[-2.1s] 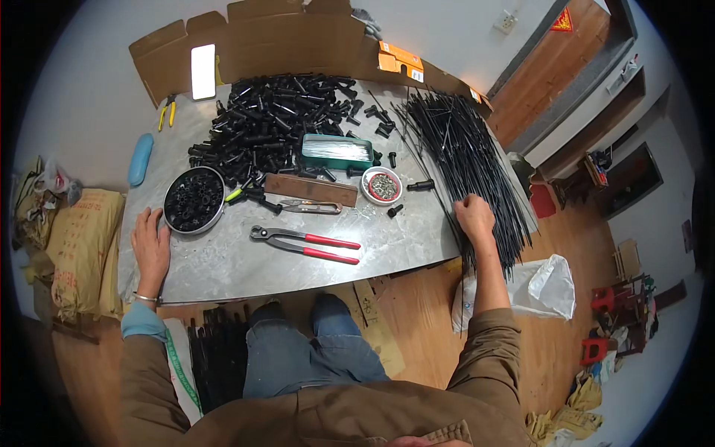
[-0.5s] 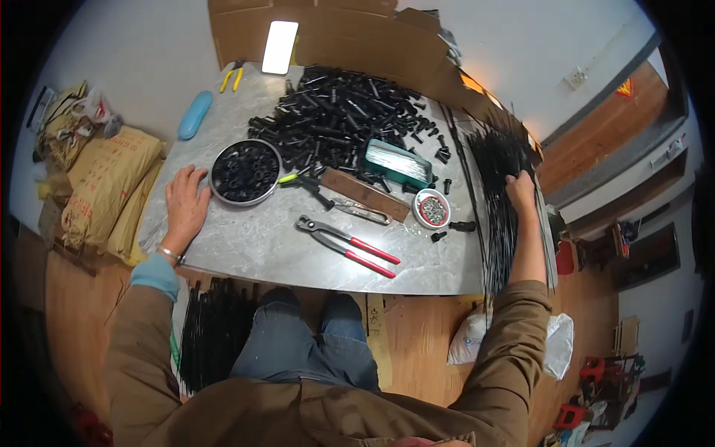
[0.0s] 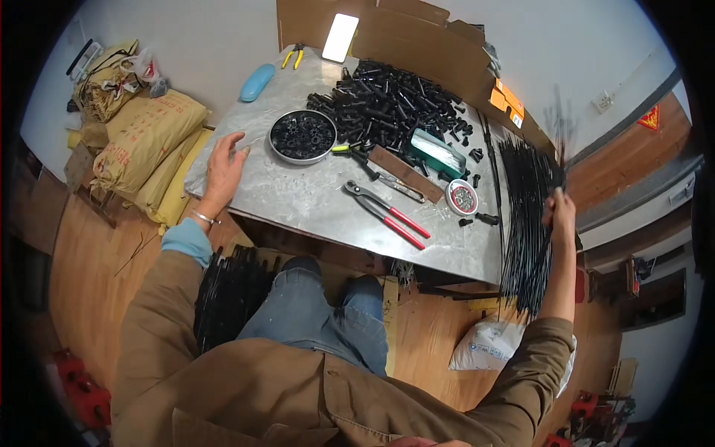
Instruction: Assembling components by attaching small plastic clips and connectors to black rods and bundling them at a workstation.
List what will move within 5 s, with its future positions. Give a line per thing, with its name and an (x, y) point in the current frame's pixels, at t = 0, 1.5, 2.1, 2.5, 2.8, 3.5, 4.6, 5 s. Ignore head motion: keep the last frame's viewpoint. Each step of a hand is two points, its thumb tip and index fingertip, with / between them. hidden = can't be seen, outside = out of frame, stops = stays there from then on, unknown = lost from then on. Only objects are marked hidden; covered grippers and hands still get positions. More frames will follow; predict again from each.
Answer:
bundle of black hinged rods: (557, 194) (503, 225) (365, 230) (371, 260) (304, 268) (316, 175) (324, 183) (366, 187)
red-handled pincers: (385, 213) (385, 213) (385, 213) (385, 213) (385, 213) (385, 213) (419, 218) (466, 244)
left hand: (245, 151)/(243, 136) (364, 260)/(384, 268) (327, 211)/(352, 215) (278, 262)/(264, 224) (286, 200)/(315, 202) (330, 183)/(348, 175) (340, 159)/(355, 148) (380, 161)/(392, 151)
right hand: (555, 188)/(551, 193) (488, 152)/(497, 180) (363, 233)/(363, 238) (361, 258)/(365, 263) (308, 291)/(305, 287) (449, 162)/(449, 159) (428, 232)/(432, 226) (420, 235)/(415, 224)

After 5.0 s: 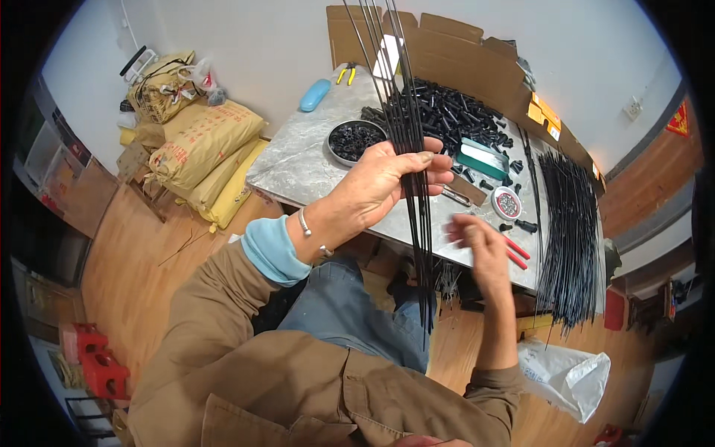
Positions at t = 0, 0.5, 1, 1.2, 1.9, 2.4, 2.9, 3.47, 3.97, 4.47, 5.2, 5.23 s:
bundle of black hinged rods: (414, 173) (391, 146) (398, 129) (413, 158) (427, 186) (410, 228) (433, 229) (444, 227) (440, 231) (442, 215) (451, 210) (450, 208)
single black rod: hidden (423, 234) (533, 251) hidden hidden hidden hidden hidden hidden hidden hidden hidden
left hand: (427, 153)/(437, 147) (377, 92)/(405, 103) (399, 85)/(417, 93) (428, 131)/(443, 142) (441, 199)/(451, 202) (422, 252)/(434, 254) (436, 246)/(440, 252) (438, 254)/(445, 223) (422, 264)/(453, 216) (461, 202)/(472, 199) stops
right hand: (463, 229)/(458, 221) (436, 276)/(426, 278) (517, 299)/(505, 307) (482, 240)/(466, 244) (461, 222)/(474, 201) (455, 187)/(449, 170) (473, 166)/(459, 155) (471, 190)/(463, 185) (436, 223)/(426, 222) (435, 228)/(432, 217) (481, 152)/(483, 153) (481, 152)/(483, 152)

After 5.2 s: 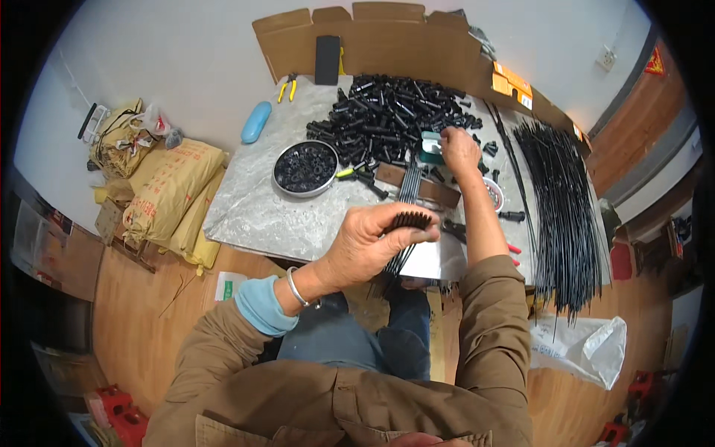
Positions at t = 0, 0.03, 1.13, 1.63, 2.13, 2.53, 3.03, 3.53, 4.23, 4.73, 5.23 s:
thin silver wire: (439, 142) (439, 142) (441, 197) (442, 196) (445, 198) (446, 198) (448, 202) (442, 197) (417, 185) (417, 191) (426, 187)
left hand: (417, 232)/(428, 219) (417, 232)/(428, 219) (415, 204)/(427, 196) (419, 207)/(431, 198) (425, 209)/(438, 202) (427, 212)/(441, 203) (431, 217)/(445, 207) (429, 221)/(443, 205) (416, 210)/(424, 202) (417, 213)/(423, 207) (425, 212)/(433, 209)
right hand: (440, 140)/(443, 141) (441, 140)/(443, 139) (460, 205)/(460, 200) (468, 203)/(466, 199) (462, 208)/(459, 202) (461, 207)/(456, 200) (463, 210)/(463, 204) (456, 194)/(454, 190) (438, 187)/(435, 185) (437, 195)/(434, 189) (444, 191)/(448, 174)

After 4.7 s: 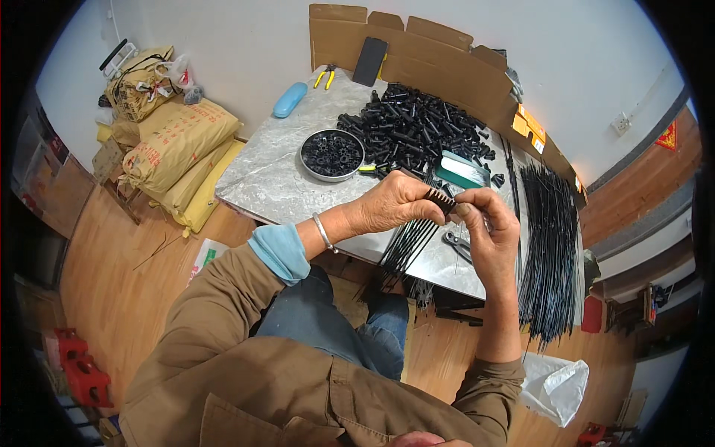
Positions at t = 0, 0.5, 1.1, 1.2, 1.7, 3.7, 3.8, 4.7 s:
bundle of black hinged rods: (416, 235) (413, 240) (412, 242) (413, 238) (413, 238) (405, 260) (405, 259) (401, 267)
thin silver wire: (446, 198) (451, 197) (452, 197) (449, 196) (441, 202) (471, 209) (472, 209) (462, 222)
left hand: (440, 217)/(443, 214) (446, 218)/(451, 218) (448, 220)/(451, 222) (445, 219)/(449, 220) (433, 222)/(439, 223) (400, 288)/(417, 235) stops
right hand: (462, 205)/(460, 200) (467, 204)/(471, 191) (534, 207)/(523, 205) (530, 210)/(518, 204) (466, 210)/(466, 211) (462, 162)/(464, 161) (461, 165)/(463, 164) (460, 171)/(463, 171)

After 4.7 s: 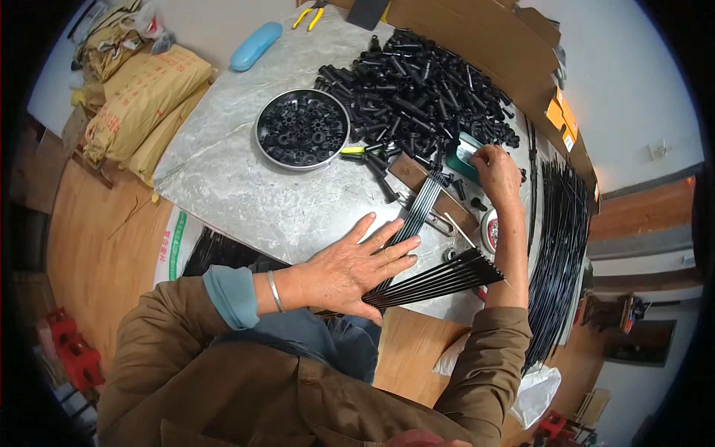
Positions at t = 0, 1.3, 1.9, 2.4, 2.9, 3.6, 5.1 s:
thin silver wire: (474, 246) (429, 259) (440, 263) (461, 258) (477, 246) (488, 248) (472, 276)
thin silver wire: (474, 154) (439, 186) (435, 182) (439, 183) (438, 179) (444, 185) (435, 186)
right hand: (476, 160)/(479, 158) (465, 203)/(458, 196) (460, 199)/(456, 193) (460, 194)/(459, 189) (461, 191)/(458, 184) (462, 190)/(462, 184) (465, 201)/(461, 193)

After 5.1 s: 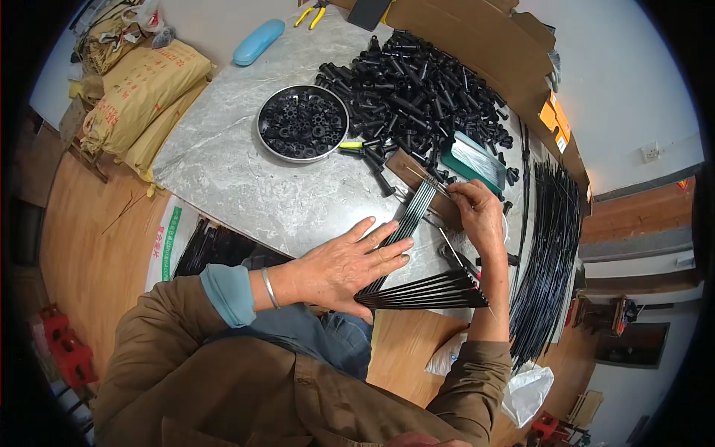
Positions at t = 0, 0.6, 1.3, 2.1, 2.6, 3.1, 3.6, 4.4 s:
bundle of black hinged rods: (374, 297) (372, 297) (332, 279) (255, 240) (268, 358) (392, 244) (332, 308) (322, 376)
thin silver wire: (465, 268) (467, 266) hidden hidden hidden hidden hidden (358, 333)
thin silver wire: (429, 182) (428, 180) (428, 176) hidden hidden hidden hidden (361, 325)
right hand: (458, 196)/(454, 189) (455, 189)/(452, 184) (455, 181)/(452, 170) (321, 345)/(312, 344) (310, 366)/(308, 345) (317, 305)/(317, 285) (289, 353)/(288, 339) (449, 444)/(408, 433)

